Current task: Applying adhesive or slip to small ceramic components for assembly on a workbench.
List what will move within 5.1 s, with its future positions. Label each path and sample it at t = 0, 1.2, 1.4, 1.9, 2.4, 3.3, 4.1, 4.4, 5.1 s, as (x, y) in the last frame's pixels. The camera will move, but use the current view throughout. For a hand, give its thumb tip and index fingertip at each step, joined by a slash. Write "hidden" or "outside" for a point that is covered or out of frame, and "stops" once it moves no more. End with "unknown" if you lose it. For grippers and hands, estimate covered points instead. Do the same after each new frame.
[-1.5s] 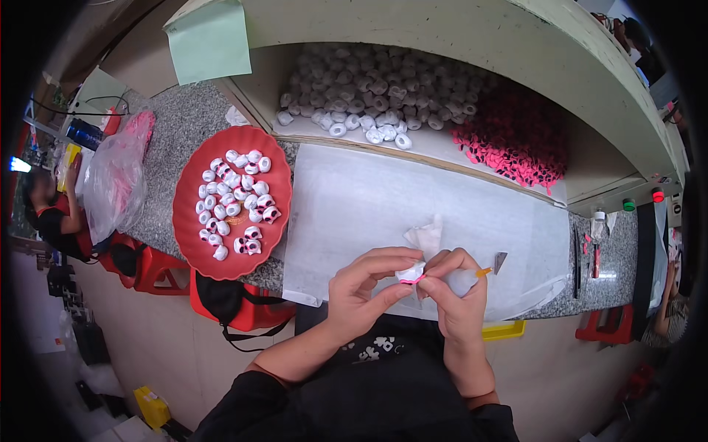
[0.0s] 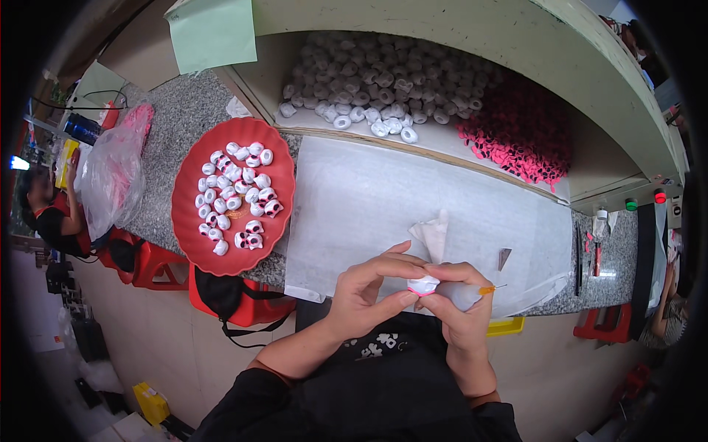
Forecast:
glue bottle with orange needle tip: (462, 294) (465, 288) (467, 292) (474, 291) (456, 275) (461, 244) (479, 269) (449, 274) (447, 272)
crumpled white tissue: (431, 235) (431, 235) (431, 235) (431, 235) (431, 235) (428, 243) (448, 239) (452, 230) (404, 270)
white cat head figurine: (423, 284) (426, 285) (427, 294) (437, 289) (417, 273) (366, 229) (402, 251) (407, 256) (397, 250)
tiny pink sunglasses: (419, 293) (421, 294) (424, 302) (436, 298) (415, 282) (373, 236) (404, 260) (410, 267) hidden
left hand: (412, 301)/(421, 277) (414, 302)/(423, 272) (418, 316)/(423, 289) (425, 302)/(431, 282) (405, 289)/(410, 265) (365, 243)/(360, 222) (391, 260)/(398, 240) (397, 270)/(401, 245) (397, 265)/(396, 243)
right hand: (422, 299)/(427, 274) (423, 296)/(429, 271) (425, 308)/(433, 283) (432, 306)/(443, 281) (415, 290)/(424, 263) (437, 240)/(444, 233) (449, 263)/(458, 233) (411, 276)/(416, 248) (417, 268)/(426, 256)

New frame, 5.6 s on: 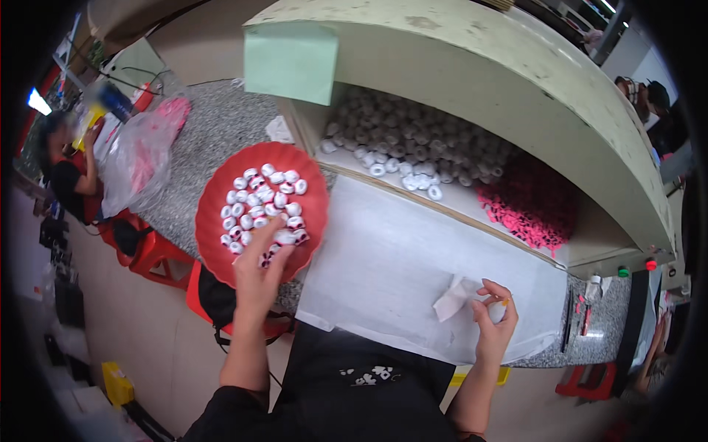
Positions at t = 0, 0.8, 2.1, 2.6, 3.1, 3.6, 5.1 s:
glue bottle with orange needle tip: (497, 311) (496, 317) (480, 380) (477, 381) (475, 383) (473, 385) (476, 378)
white cat head figurine: hidden (485, 167) (434, 315) stops
left hand: (289, 251)/(281, 223) (488, 185)/(491, 170) (429, 332)/(429, 299) (430, 338)/(431, 304) stops
right hand: (477, 308)/(486, 289) (488, 325)/(497, 307) (453, 406)/(497, 382) (449, 402)/(493, 383) (440, 399)/(490, 387) (441, 402)/(490, 389) (449, 391)/(494, 378)

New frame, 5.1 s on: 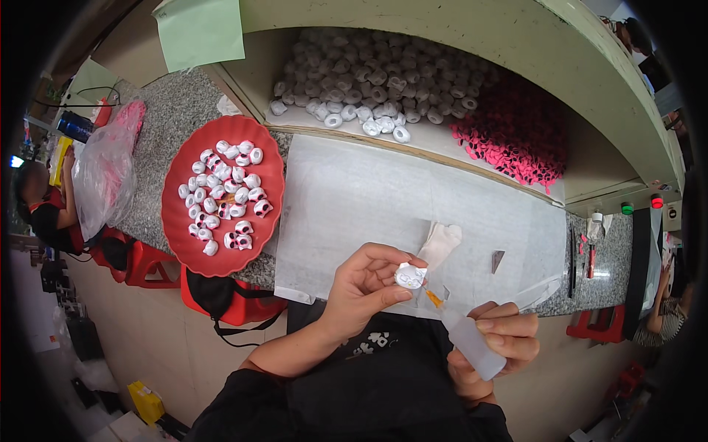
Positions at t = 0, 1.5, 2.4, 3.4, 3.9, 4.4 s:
glue bottle with orange needle tip: (472, 343) (506, 196) (481, 249) (455, 273) (434, 276) (435, 274)
white cat head figurine: (410, 275) (336, 223) (398, 241) (399, 259) (394, 264) (394, 269)
tiny pink sunglasses: hidden hidden (435, 241) (403, 267) (394, 274) (391, 278)
left hand: (409, 296)/(404, 262) (340, 244)/(319, 201) (396, 262)/(393, 224) (396, 276)/(396, 252) (382, 281)/(389, 254) (381, 279)/(389, 260)
right hand: (441, 362)/(494, 340) (491, 205)/(506, 192) (436, 249)/(442, 242) (411, 272)/(423, 264) (390, 286)/(396, 248) (395, 283)/(402, 261)

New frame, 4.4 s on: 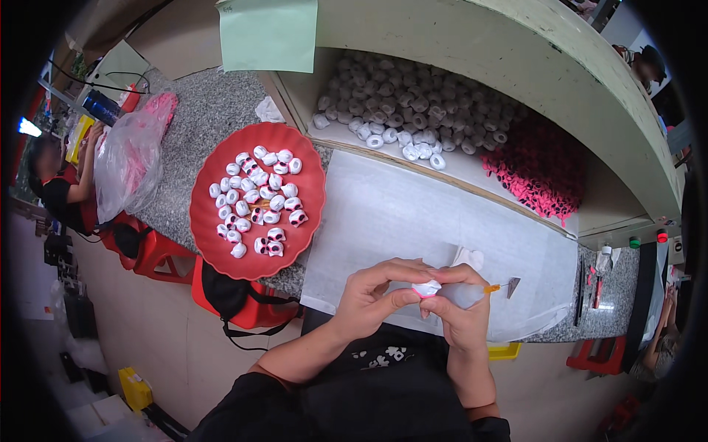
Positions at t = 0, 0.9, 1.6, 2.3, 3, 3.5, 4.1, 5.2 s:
glue bottle with orange needle tip: (462, 294) (457, 291) (454, 299) (504, 292) (508, 296) (533, 312) (493, 351) (492, 354)
white cat head figurine: hidden hidden hidden hidden (499, 149) (438, 270) (436, 281) (438, 285)
left hand: (414, 295)/(422, 279) (410, 295)/(419, 272) (408, 311)/(415, 294) (452, 172)/(462, 155) (499, 157)/(509, 147) (437, 285)/(439, 260) (435, 300)/(439, 262) (435, 306)/(440, 267)
right hand: (426, 300)/(434, 281) (420, 294)/(424, 267) (417, 310)/(427, 285) (488, 298)/(505, 263) (497, 306)/(502, 278) (524, 322)/(541, 295) (460, 370)/(509, 348) (460, 371)/(507, 353)

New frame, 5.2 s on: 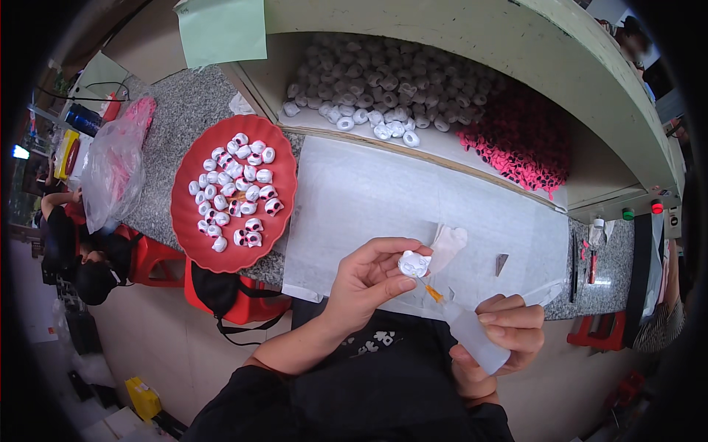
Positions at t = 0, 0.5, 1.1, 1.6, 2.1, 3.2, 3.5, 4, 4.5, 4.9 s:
glue bottle with orange needle tip: (475, 336) (473, 333) (465, 334) (482, 307) (475, 149) (482, 288) (475, 284) (465, 290) stops
white cat head figurine: (414, 264) (414, 262) (413, 267) (384, 244) (339, 217) (416, 258) (421, 269) (417, 271) (426, 284) (426, 286)
tiny pink sunglasses: hidden hidden hidden hidden hidden (431, 287) (425, 281) (417, 281) (422, 292) (422, 293)
left hand: (412, 287)/(415, 245) (412, 285)/(414, 243) (414, 289)/(419, 253) (385, 265)/(381, 228) (342, 237)/(331, 201) (412, 275)/(415, 244) (414, 283)/(423, 259) (412, 291)/(418, 260) (414, 295)/(422, 281) (414, 297)/(421, 281)
right hand: (442, 355)/(491, 334) (439, 353)/(490, 334) (432, 351)/(485, 332) (461, 318)/(507, 299) (481, 154)/(479, 140) (439, 291)/(448, 284) (433, 289)/(443, 283) (430, 288)/(445, 278) (421, 299)/(430, 273) (422, 301)/(428, 276)

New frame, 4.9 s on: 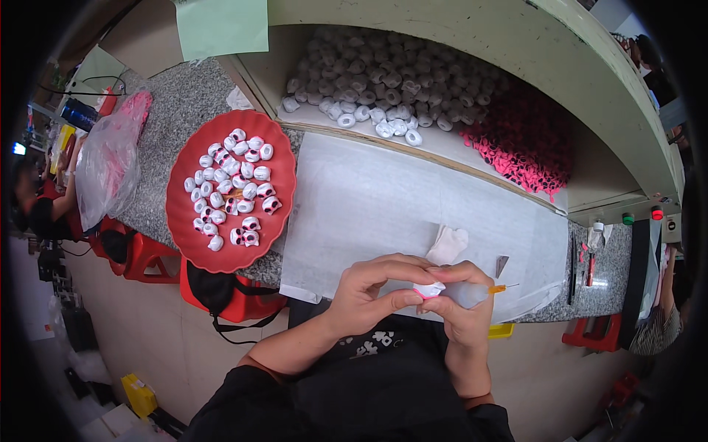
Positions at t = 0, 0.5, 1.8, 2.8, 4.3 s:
glue bottle with orange needle tip: (467, 294) (468, 295) (491, 277) (462, 286) (462, 370)
white cat head figurine: (429, 288) (433, 281) (427, 263) (426, 275) (389, 362)
tiny pink sunglasses: (425, 296) (429, 289) (430, 274) (425, 283) hidden
left hand: (417, 300)/(425, 284) (419, 295)/(431, 270) (417, 275)/(425, 250) (417, 291)/(422, 265) (373, 346)/(364, 338)
right hand: (425, 304)/(431, 278) (429, 296)/(434, 265) (465, 268)/(473, 245) (425, 291)/(431, 266) (418, 384)/(421, 350)

